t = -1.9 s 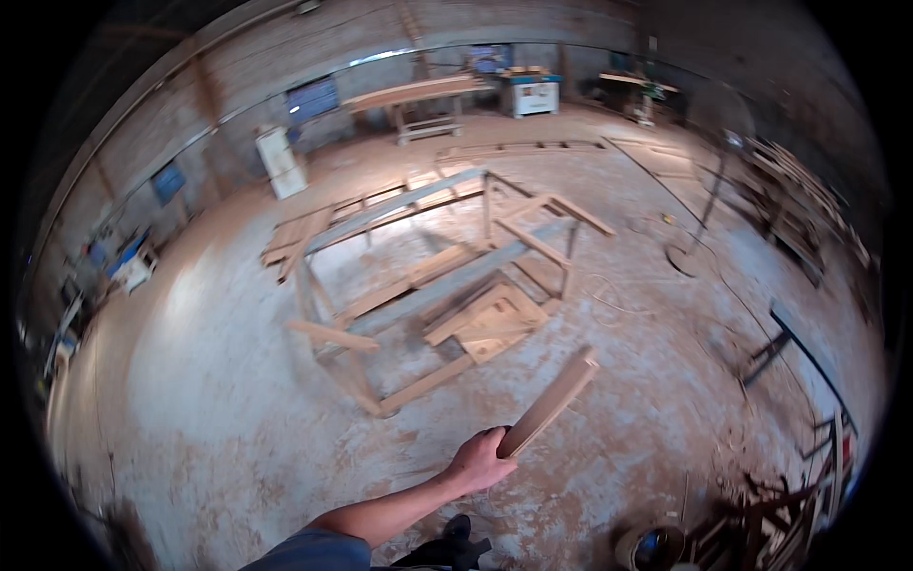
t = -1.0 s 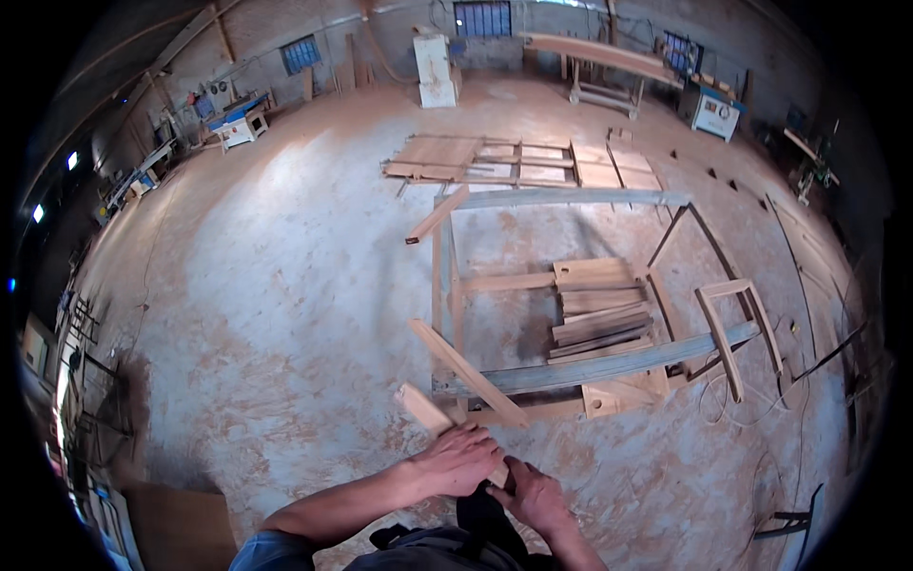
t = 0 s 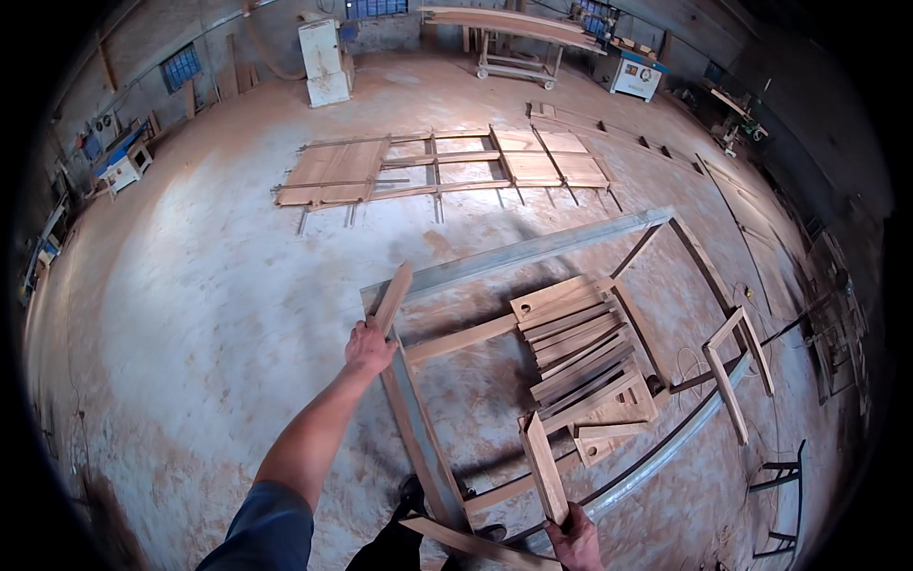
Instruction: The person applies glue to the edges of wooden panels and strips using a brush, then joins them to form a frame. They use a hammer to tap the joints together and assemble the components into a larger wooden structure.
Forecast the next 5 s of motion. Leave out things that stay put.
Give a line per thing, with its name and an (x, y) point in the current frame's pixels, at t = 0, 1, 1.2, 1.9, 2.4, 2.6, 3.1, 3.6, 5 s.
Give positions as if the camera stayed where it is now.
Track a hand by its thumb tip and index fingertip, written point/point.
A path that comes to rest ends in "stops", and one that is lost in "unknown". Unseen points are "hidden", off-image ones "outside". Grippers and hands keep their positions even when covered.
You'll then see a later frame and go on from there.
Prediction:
long mitered wooden strip: (551, 488) (518, 454) (510, 462) (499, 459) (506, 459) (510, 457) (516, 460) (516, 460) hidden
short mitered wooden strip: (389, 303) (432, 408) (428, 418) (412, 430) (417, 433) (420, 432) (400, 445) (400, 445) hidden
long grooved wooden strip: (481, 547) (481, 547) (481, 547) (481, 547) (481, 547) (481, 547) (485, 549) outside hidden
left hand: (391, 342)/(372, 323) (395, 438)/(393, 409) (387, 449)/(389, 419) (382, 467)/(379, 440) (392, 470)/(385, 445) (393, 467)/(390, 440) (377, 458)/(374, 421) outside/(456, 562) unknown
right hand: (550, 521)/(564, 509) (517, 495)/(541, 464) (515, 504)/(536, 468) (506, 488)/(518, 456) (511, 477)/(525, 456) (511, 478)/(528, 452) (490, 562)/(497, 542) outside unknown

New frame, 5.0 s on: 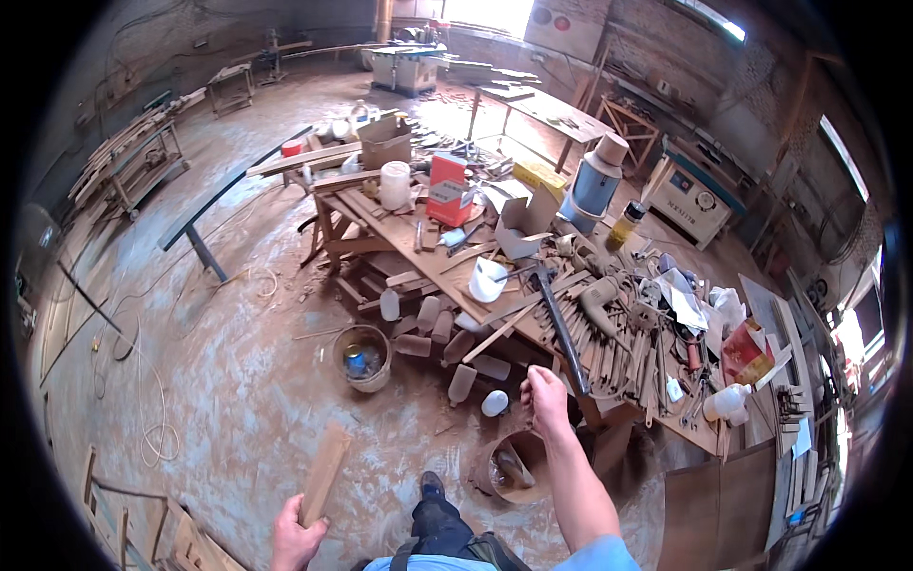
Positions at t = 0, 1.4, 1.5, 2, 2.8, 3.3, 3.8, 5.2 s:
long grooved wooden strip: (317, 488) (421, 303) (421, 302) (428, 312) (439, 322) (434, 320) (425, 322) (425, 329)
thin glue brush: (514, 273) (514, 263) (512, 264) (526, 245) (532, 256) (532, 247) (515, 249) (527, 270)
left hand: (327, 523)/(310, 498) (415, 316)/(406, 307) (416, 315)/(408, 306) (424, 320)/(418, 319) (428, 331)/(428, 331) (428, 330)/(426, 331) (430, 328)/(422, 327) (413, 333)/(423, 343)
right hand: (532, 369)/(527, 368) (520, 278)/(516, 284) (526, 277)/(521, 285) (555, 256)/(547, 265) (556, 263)/(548, 272) (553, 262)/(548, 270) (514, 280)/(517, 276) (551, 279)/(545, 290)

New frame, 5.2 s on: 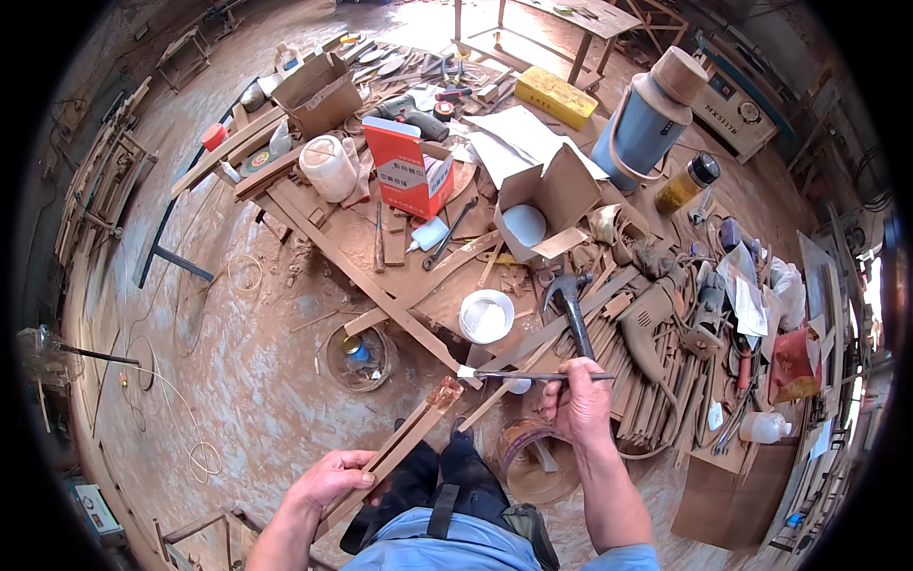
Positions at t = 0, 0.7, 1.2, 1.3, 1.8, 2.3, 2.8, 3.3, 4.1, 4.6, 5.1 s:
long grooved wooden strip: (391, 450) (384, 451) (383, 451) (383, 451) (325, 421) (236, 482) (244, 563) outside outside outside outside
thin glue brush: (534, 375) (510, 418) (514, 398) (521, 394) (522, 317) (521, 327) (521, 327) hidden hidden hidden hidden
left hand: (371, 480)/(391, 466) (382, 471)/(393, 450) (381, 469)/(390, 450) (381, 469)/(390, 450) (334, 444)/(333, 423) (210, 466)/(217, 465) (234, 554)/(239, 549) outside outside outside outside
right hand: (576, 360)/(565, 372) (523, 423)/(523, 421) (550, 394)/(541, 399) (554, 392)/(545, 397) (538, 308)/(531, 313) (586, 342)/(573, 348) (470, 422)/(467, 429) (333, 520)/(345, 515) outside outside outside

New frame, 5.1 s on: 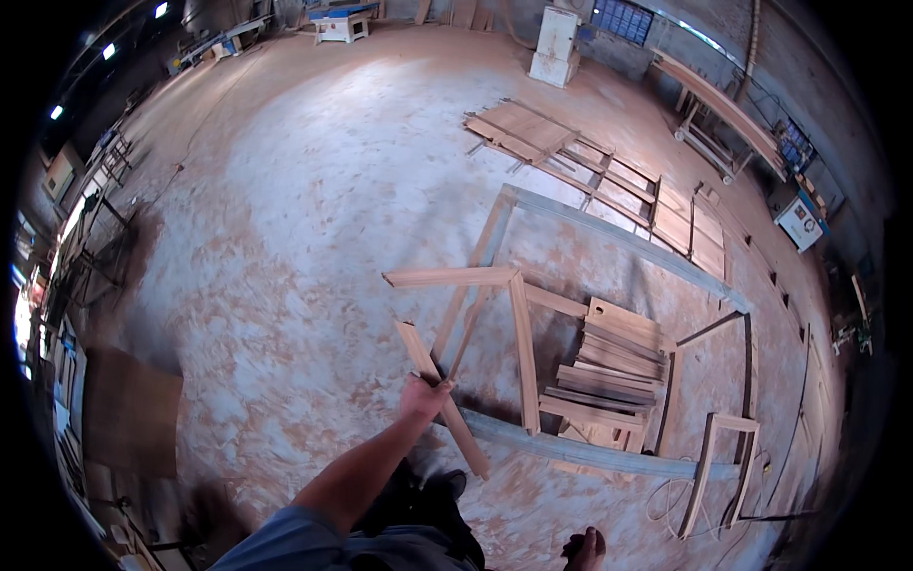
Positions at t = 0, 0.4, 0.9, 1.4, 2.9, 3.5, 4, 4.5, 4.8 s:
square wooden panel: hidden hidden (59, 352) (59, 352) (59, 352) hidden hidden (141, 427) (187, 424)
left hand: (450, 384)/(423, 381) (330, 444)/(320, 441) (233, 473)/(238, 481) (224, 482)/(235, 491) (157, 357)/(163, 355) (148, 307)/(160, 308) (183, 290)/(195, 290) (207, 273)/(221, 274) (226, 259)/(241, 256)
right hand: (594, 528)/(579, 533) (532, 443)/(528, 444) (277, 353)/(285, 361) (209, 298)/(214, 303) (73, 334)/(80, 336) (69, 354)/(74, 358) (74, 370)/(81, 377) (111, 417)/(121, 424) (150, 451)/(160, 453)

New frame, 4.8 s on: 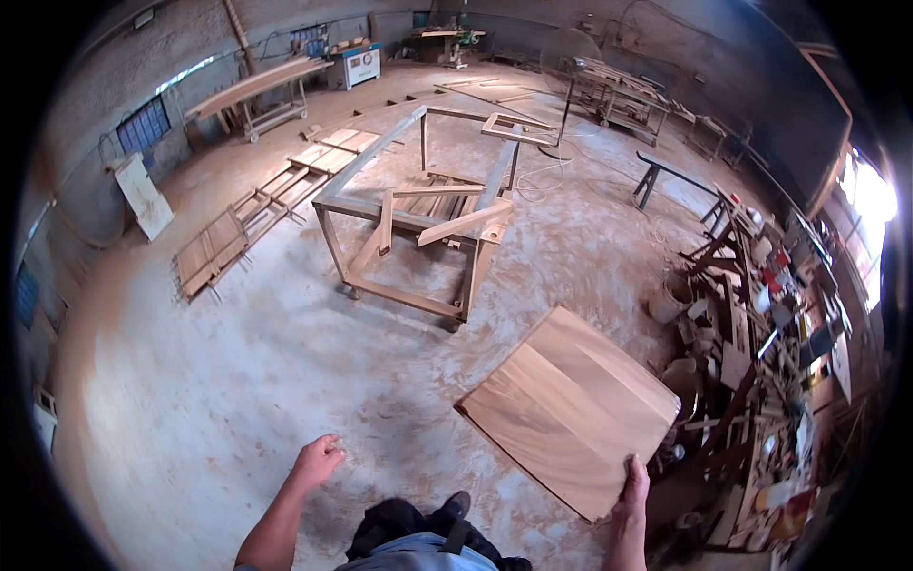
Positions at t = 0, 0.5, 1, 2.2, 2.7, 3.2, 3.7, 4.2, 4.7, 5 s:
long grooved wooden strip: (465, 221) (465, 221) (467, 231) (372, 209) (377, 214) stops
square wooden panel: (569, 411) (561, 309) (559, 252) (459, 246) (454, 245) (448, 252) stops
left hand: (342, 454)/(336, 440) (422, 285)/(414, 272) (461, 246)/(453, 233) (378, 225)/(367, 227) (378, 233)/(371, 232) stops
right hand: (635, 457)/(625, 450) (624, 332)/(620, 331) (614, 242)/(612, 254) (511, 233)/(508, 240) (504, 236)/(500, 242) (502, 238)/(497, 243) (499, 237)/(495, 244) stops

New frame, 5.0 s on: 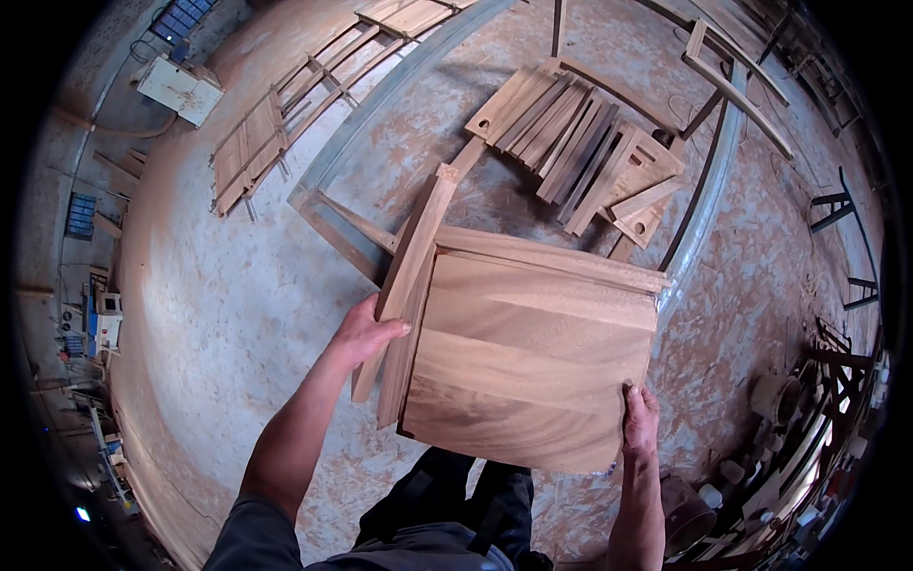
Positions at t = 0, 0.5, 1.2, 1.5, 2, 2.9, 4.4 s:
long grooved wooden strip: (404, 280) (402, 281) (393, 282) (375, 286) (490, 419) (499, 406) (513, 471)
left hand: (403, 325)/(399, 302) (402, 329)/(400, 302) (399, 326)/(398, 300) (385, 332)/(379, 312) (486, 475)/(485, 450) (527, 455)/(519, 437) (511, 482)/(517, 465)
right hand: (633, 386)/(621, 381) (626, 381)/(615, 376) (614, 377)/(614, 386) (613, 375)/(620, 387) (617, 374)/(620, 393) (540, 266)/(552, 241) (535, 473)/(516, 464)

